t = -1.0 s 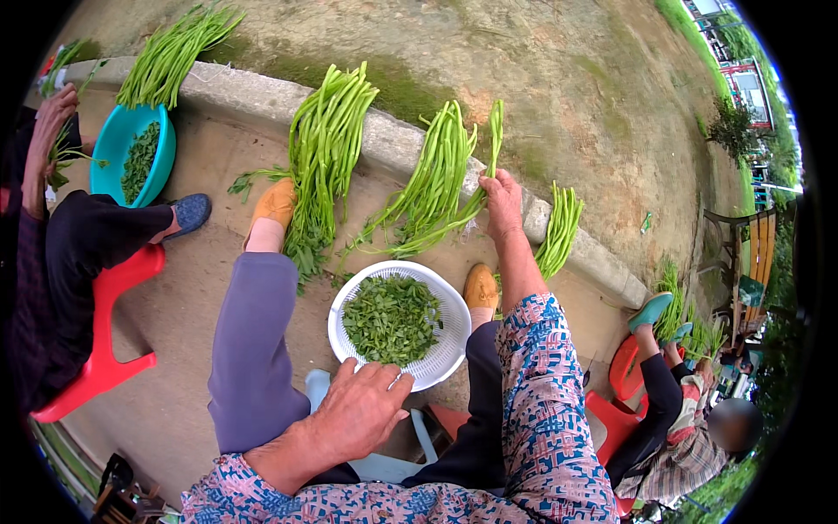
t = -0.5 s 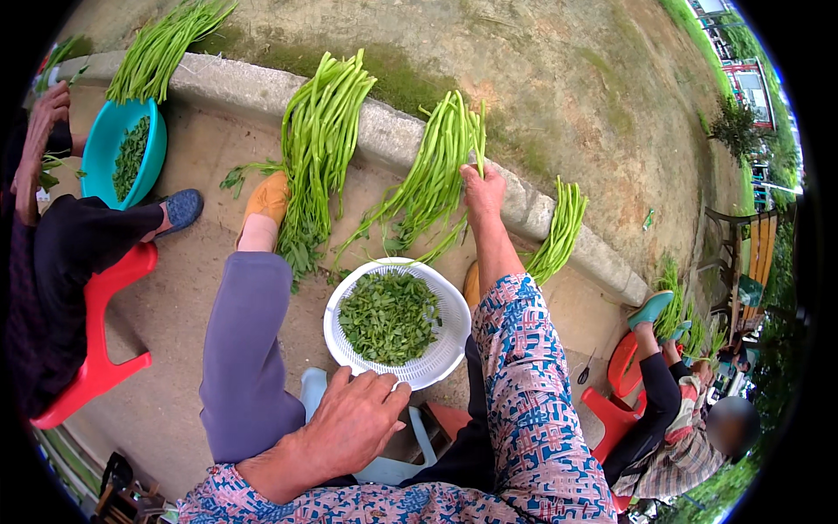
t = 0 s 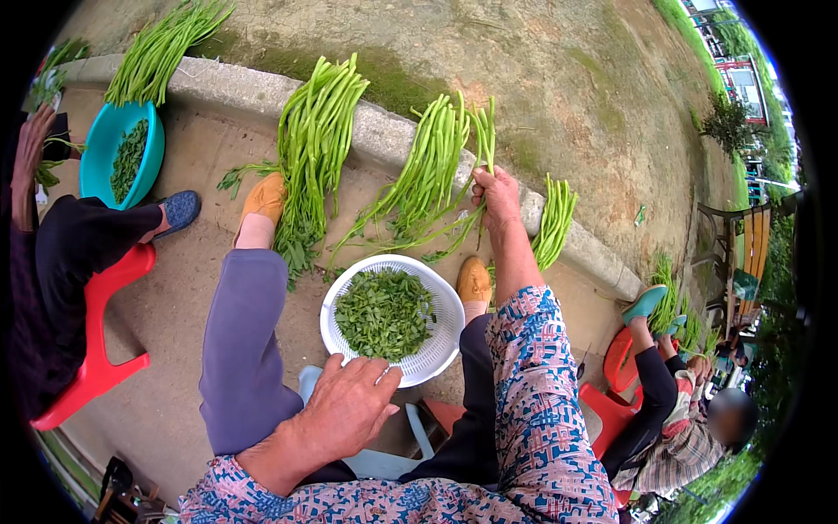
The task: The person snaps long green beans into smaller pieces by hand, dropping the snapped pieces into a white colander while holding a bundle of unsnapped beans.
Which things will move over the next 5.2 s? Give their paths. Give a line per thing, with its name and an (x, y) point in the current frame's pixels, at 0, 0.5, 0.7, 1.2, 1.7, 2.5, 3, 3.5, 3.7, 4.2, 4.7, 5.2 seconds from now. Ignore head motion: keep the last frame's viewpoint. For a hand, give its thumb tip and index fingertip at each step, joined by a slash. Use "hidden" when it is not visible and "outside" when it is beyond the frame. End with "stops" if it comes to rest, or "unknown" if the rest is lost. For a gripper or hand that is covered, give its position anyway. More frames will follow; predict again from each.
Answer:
small bunch of long green stalks: (484, 177) (545, 244) (455, 312) (378, 317) (363, 325) (335, 317) (336, 315) (364, 328) (371, 331) (372, 321) (380, 332) (408, 319)
left hand: (390, 411)/(394, 374) (396, 356)/(393, 317) (391, 348)/(401, 297) (375, 310)/(391, 295) (344, 298)/(359, 291) (262, 265)/(276, 256) (290, 268)/(307, 261) (357, 300)/(373, 291) (364, 304)/(380, 296) (375, 315)/(384, 303) (379, 320)/(385, 306) (389, 325)/(394, 307)
right hand: (474, 170)/(477, 172) (525, 273)/(527, 275) (437, 357)/(443, 351) (393, 354)/(379, 349) (419, 338)/(391, 341) (426, 333)/(404, 333) (420, 333)/(409, 329) (381, 348)/(377, 341) (386, 347)/(385, 343) (390, 340)/(393, 337) (394, 343)/(391, 336) (426, 337)/(426, 326)

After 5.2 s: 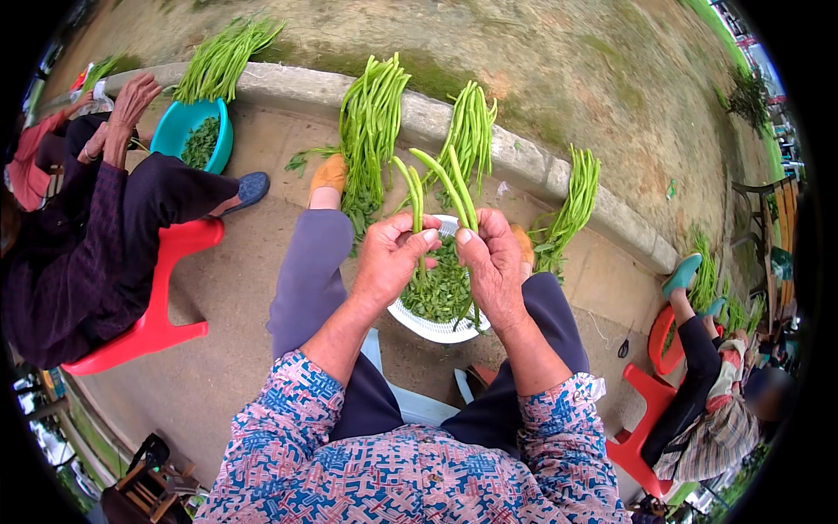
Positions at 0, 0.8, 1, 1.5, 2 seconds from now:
right hand: (461, 231)/(462, 227) (436, 246)/(427, 246) (457, 228)/(444, 224) (447, 236)/(437, 231) (437, 243)/(437, 240)

